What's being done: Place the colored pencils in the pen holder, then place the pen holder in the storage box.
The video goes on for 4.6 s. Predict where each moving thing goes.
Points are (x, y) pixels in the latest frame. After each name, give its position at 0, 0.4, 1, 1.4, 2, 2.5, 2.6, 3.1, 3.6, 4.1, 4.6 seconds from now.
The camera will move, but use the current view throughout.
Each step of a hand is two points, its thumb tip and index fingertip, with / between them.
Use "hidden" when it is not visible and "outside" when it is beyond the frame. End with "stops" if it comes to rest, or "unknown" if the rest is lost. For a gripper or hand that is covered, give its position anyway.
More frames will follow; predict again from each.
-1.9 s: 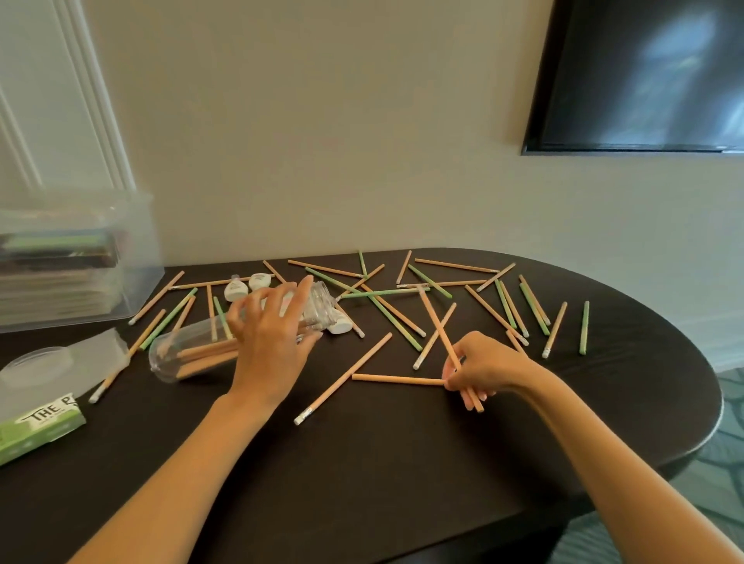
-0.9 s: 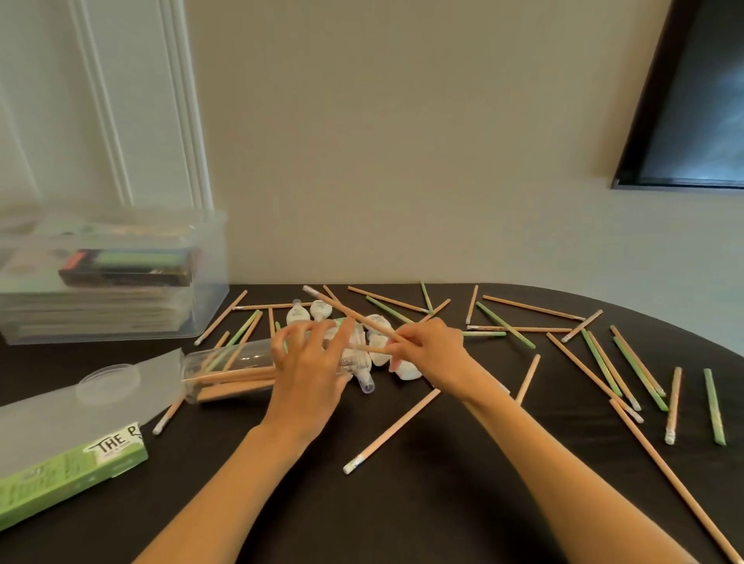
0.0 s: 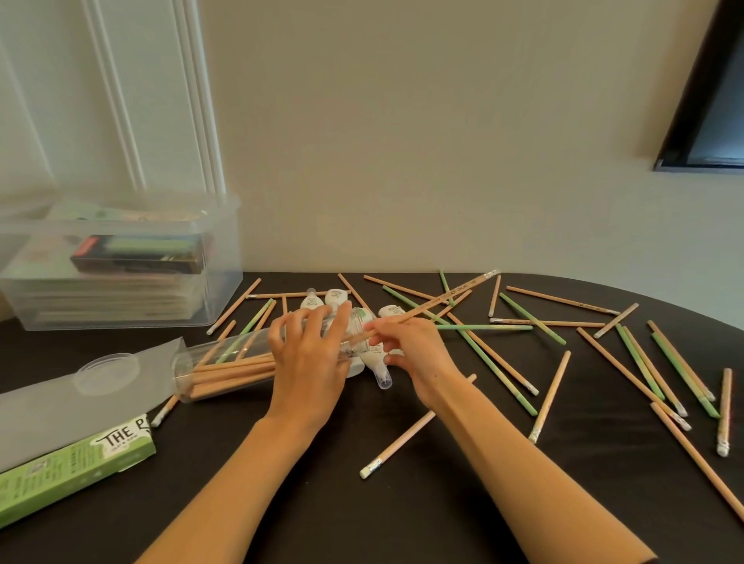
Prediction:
clear cylindrical pen holder: (267, 358) (275, 356) (306, 302) (289, 290) (347, 288) (347, 291) (348, 292) (366, 294) (401, 297) (452, 313) (466, 305)
wooden pencil: (430, 305) (419, 298) (383, 167) hidden hidden hidden hidden hidden hidden hidden hidden
wooden pencil: (194, 372) (194, 372) (194, 372) (194, 372) (218, 338) (237, 313) (240, 308) (276, 313) (283, 319) (286, 282) (309, 310)
wooden pencil: (256, 331) (256, 331) (256, 331) (256, 331) (256, 331) (256, 331) (256, 331) (282, 314) (286, 318) (298, 296) (324, 313)
wooden pencil: (285, 307) (285, 307) (285, 307) (285, 307) (285, 307) (285, 307) (285, 307) (285, 307) (284, 311) (291, 282) (323, 302)
left hand: (341, 361)/(342, 305) (349, 368)/(346, 305) (373, 258)/(324, 208) (348, 239)/(296, 198) (237, 314)/(235, 313) (226, 344)/(220, 329) (227, 333)/(225, 324) (289, 336)/(270, 325) (282, 340)/(269, 332) (293, 286)/(285, 322) (339, 309)/(319, 337)
right hand: (374, 325)/(362, 328) (362, 322)/(357, 324) (339, 232)/(334, 242) (367, 224)/(352, 203) (321, 310)/(344, 282) (323, 313)/(341, 289) (325, 312)/(343, 290) (344, 313)/(361, 294) (385, 322)/(403, 290) (460, 350)/(456, 301) (478, 348)/(475, 292)

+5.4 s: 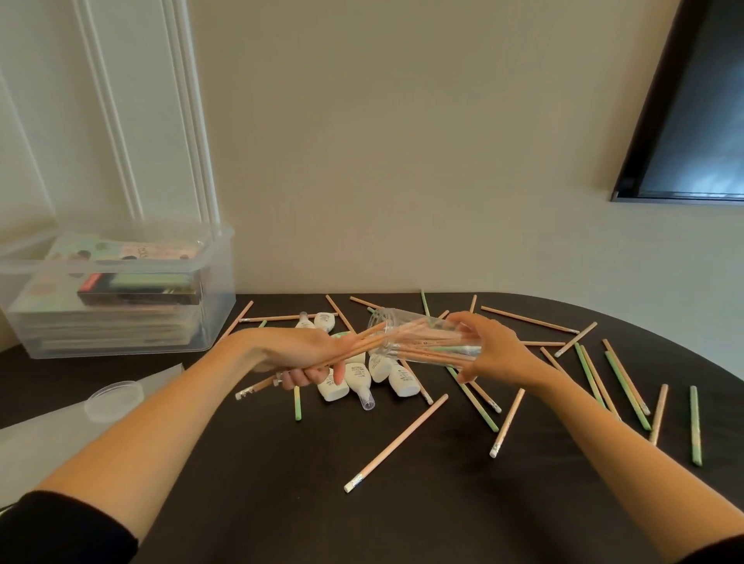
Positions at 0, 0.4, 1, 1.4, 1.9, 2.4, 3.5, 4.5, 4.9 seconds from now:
clear cylindrical pen holder: (437, 341) (415, 341) (423, 340) (387, 330) (327, 301) (337, 301) (407, 289) (446, 310) (416, 323)
wooden pencil: (331, 352) (354, 334) (388, 307) hidden hidden hidden hidden hidden hidden
wooden pencil: (232, 326) (232, 326) (232, 326) (232, 326) (234, 321) (247, 296) (294, 273) (382, 289) hidden
wooden pencil: (282, 317) (282, 317) (282, 317) (282, 317) (282, 317) (282, 317) (306, 268) (384, 295) hidden
left hand: (362, 338)/(341, 379) (345, 315)/(348, 327) (350, 264)/(358, 276) (299, 289)/(307, 304) (227, 344)/(229, 337) (232, 317)/(233, 311) (279, 286)/(274, 287) (349, 294)/(353, 292) (386, 208)/(389, 216)
right hand: (454, 376)/(443, 324) (435, 380)/(422, 329) (421, 379)/(423, 333) (387, 364)/(393, 314) (328, 334)/(336, 297) (339, 330)/(344, 295) (417, 320)/(423, 279) (459, 335)/(454, 287) (410, 363)/(412, 316)

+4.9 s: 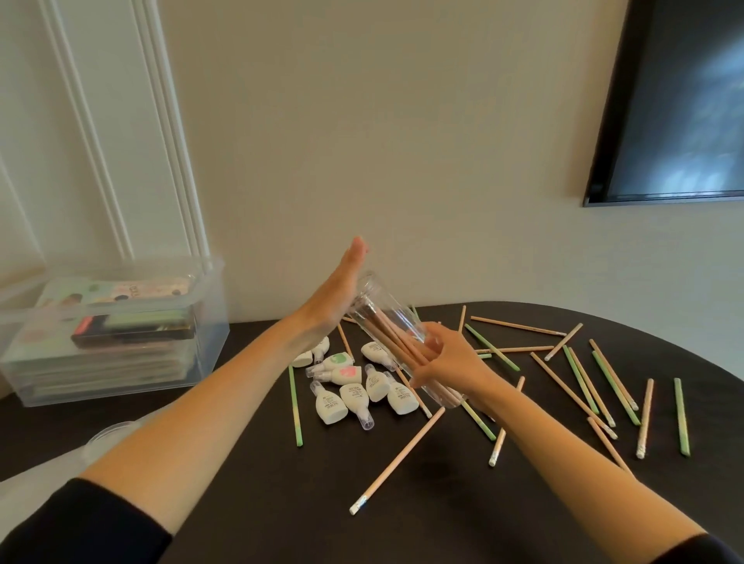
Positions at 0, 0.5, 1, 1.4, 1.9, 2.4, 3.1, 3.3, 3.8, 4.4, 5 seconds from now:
clear cylindrical pen holder: (407, 341) (331, 329) (264, 357) (267, 369) (290, 387) (283, 409) (287, 404) (294, 398) (294, 411) (278, 427) (303, 436)
wooden pencil: (345, 342) (345, 342) (345, 342) (341, 332) (420, 333) (405, 375) (392, 332) (373, 349) (364, 333) hidden hidden
wooden pencil: (410, 387) (410, 387) (410, 387) (410, 387) (410, 387) (426, 389) (393, 337) (373, 353) (361, 338) hidden hidden
wooden pencil: (399, 461) (399, 461) (399, 461) (399, 461) (399, 461) (399, 461) (399, 461) (399, 461) (399, 461) (399, 461) (447, 398)
left hand: (368, 237)/(372, 241) (344, 268)/(319, 259) (309, 307)/(283, 287) (313, 323)/(288, 305) (340, 338)/(313, 313) (339, 372)/(316, 331) (340, 371)/(312, 337) (352, 384)/(335, 344) (361, 377)/(339, 346) (343, 381)/(318, 358) (367, 393)/(340, 362)
right hand: (404, 380)/(403, 334) (341, 370)/(335, 337) (352, 331)/(352, 335) (345, 340)/(357, 332) (417, 343)/(415, 347) (403, 384)/(414, 385) (416, 338)/(404, 338) (404, 335)/(389, 334) (362, 328)/(364, 292) (403, 381)/(386, 370) (454, 380)/(451, 376)

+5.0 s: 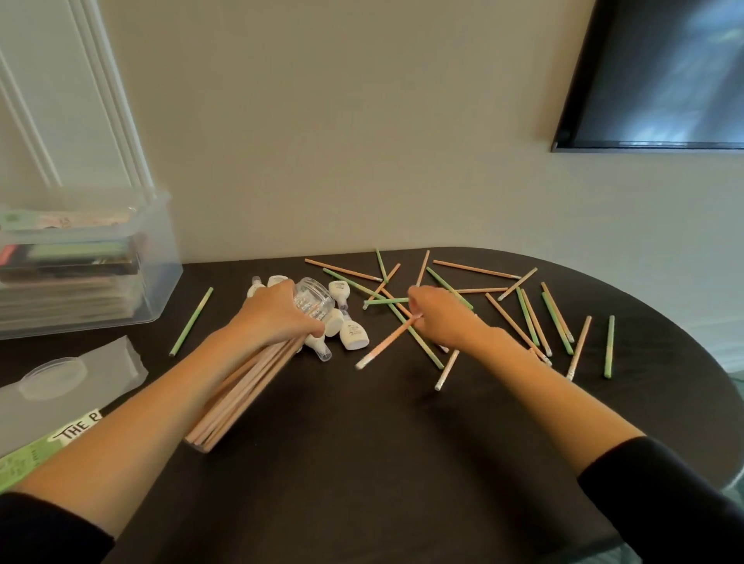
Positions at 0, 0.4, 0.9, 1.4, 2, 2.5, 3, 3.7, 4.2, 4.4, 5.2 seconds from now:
clear cylindrical pen holder: (258, 366) (303, 362) (295, 364) (267, 355) (258, 348) (289, 335) (271, 340) (294, 327) (300, 312) (298, 310) (277, 317)
wooden pencil: (401, 330) (462, 359) (442, 295) (396, 225) (341, 198) (326, 199) hidden hidden hidden hidden hidden
wooden pencil: (451, 361) (462, 370) (454, 308) (411, 226) (344, 200) (329, 200) hidden hidden hidden hidden hidden
wooden pencil: (416, 321) (416, 321) (416, 321) (416, 321) (416, 321) (416, 321) (416, 321) (420, 309) (429, 263) (418, 272) (366, 247)
wooden pencil: (467, 291) (467, 291) (467, 291) (467, 291) (467, 291) (467, 291) (467, 291) (467, 291) (467, 291) (463, 290) (407, 193)
left hand: (322, 326)/(297, 297) (364, 327)/(342, 301) (357, 322)/(332, 301) (332, 315)/(310, 289) (326, 300)/(317, 274) (348, 280)/(330, 255) (334, 293)/(306, 265) (350, 284)/(324, 264) (353, 273)/(330, 255) (354, 273)/(331, 257) (335, 285)/(316, 253)
right hand: (409, 315)/(407, 311) (476, 344)/(464, 339) (441, 311)/(447, 322) (384, 228)/(377, 240) (314, 217)/(313, 230) (295, 219)/(305, 225) (402, 261)/(400, 269) (444, 309)/(447, 302) (432, 274)/(432, 277) (420, 290)/(425, 286) (393, 199)/(395, 193)

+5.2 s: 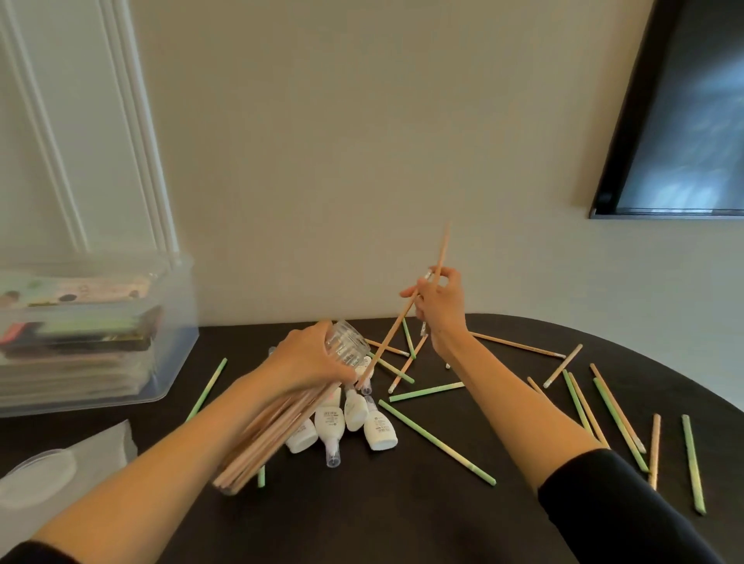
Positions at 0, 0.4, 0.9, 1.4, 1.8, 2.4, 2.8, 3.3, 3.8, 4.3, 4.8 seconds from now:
clear cylindrical pen holder: (291, 409) (241, 438) (237, 445) (225, 442) (227, 454) (256, 446) (246, 422) (280, 374) (296, 378) (292, 376) (279, 380)
wooden pencil: (393, 329) (371, 318) (324, 356) hidden hidden hidden hidden hidden hidden hidden hidden
wooden pencil: (439, 270) (443, 289) (373, 327) (364, 362) (367, 342) (274, 384) hidden hidden hidden hidden hidden
wooden pencil: (409, 361) (409, 361) (409, 361) (409, 361) (409, 361) (409, 361) (409, 361) (406, 366) (457, 331) (455, 337) (374, 300)
wooden pencil: (453, 339) (453, 339) (453, 339) (453, 339) (453, 339) (453, 339) (453, 339) (453, 339) (453, 339) (456, 338) (375, 295)
left hand: (357, 375)/(338, 332) (319, 398)/(301, 365) (313, 398)/(291, 364) (302, 399)/(282, 361) (313, 417)/(299, 376) (324, 376)/(308, 355) (320, 363)/(295, 341) (338, 334)/(314, 312) (353, 340)/(329, 319) (348, 339)/(327, 319) (335, 336)/(311, 319)
right hand: (424, 276)/(427, 269) (422, 295)/(427, 287) (360, 330)/(357, 330) (380, 345)/(370, 361) (384, 326)/(361, 323) (336, 335)/(302, 342) (405, 310)/(383, 322) (395, 364)/(413, 358) (451, 337)/(450, 343) (453, 349)/(461, 343) (377, 317)/(378, 331)

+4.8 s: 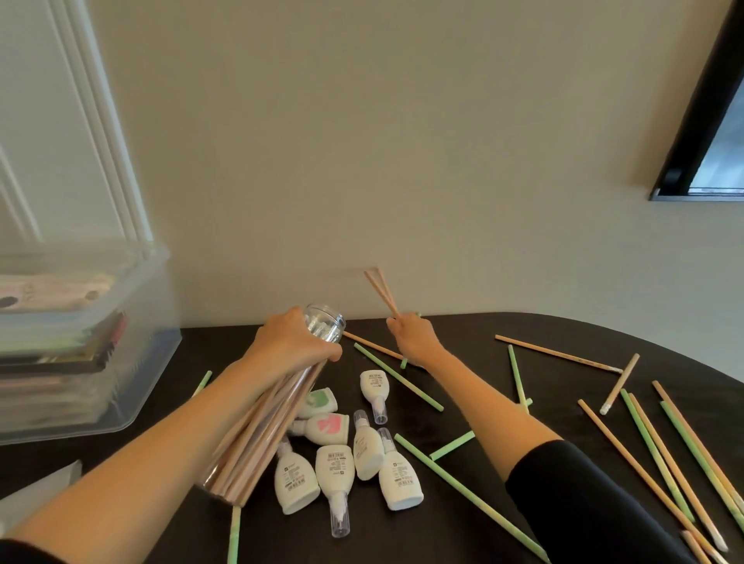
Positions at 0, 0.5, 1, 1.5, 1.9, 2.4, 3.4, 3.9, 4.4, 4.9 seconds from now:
clear cylindrical pen holder: (271, 407) (259, 412) (247, 442) (211, 510) outside outside (217, 545) (222, 544) (236, 533) (344, 525)
wooden pencil: (387, 300) (379, 328) (388, 314) (389, 363) (393, 362) (385, 386) (366, 388) (310, 423) hidden hidden
wooden pencil: (392, 300) (380, 344) (390, 318) (392, 387) (395, 388) (386, 420) (368, 430) (299, 470) hidden hidden
wooden pencil: (378, 348) (379, 349) (390, 319) (393, 375) (393, 374) (384, 399) (370, 403) (313, 438) hidden hidden
left hand: (340, 351)/(311, 327) (329, 359)/(301, 329) (326, 384)/(298, 345) (316, 470)/(300, 414) (314, 500)/(309, 438) (327, 522)/(325, 452) (339, 498)/(311, 446) (333, 481)/(309, 432) (337, 459)/(305, 415) (437, 471)/(396, 406)
right hand: (391, 321)/(392, 338) (395, 365)/(402, 352) (403, 334)/(397, 336) (405, 350)/(383, 351) (408, 348)/(381, 348) (404, 379)/(383, 392) (354, 381)/(330, 358) (332, 414)/(313, 335) (358, 368)/(336, 351) (589, 418)/(591, 429)

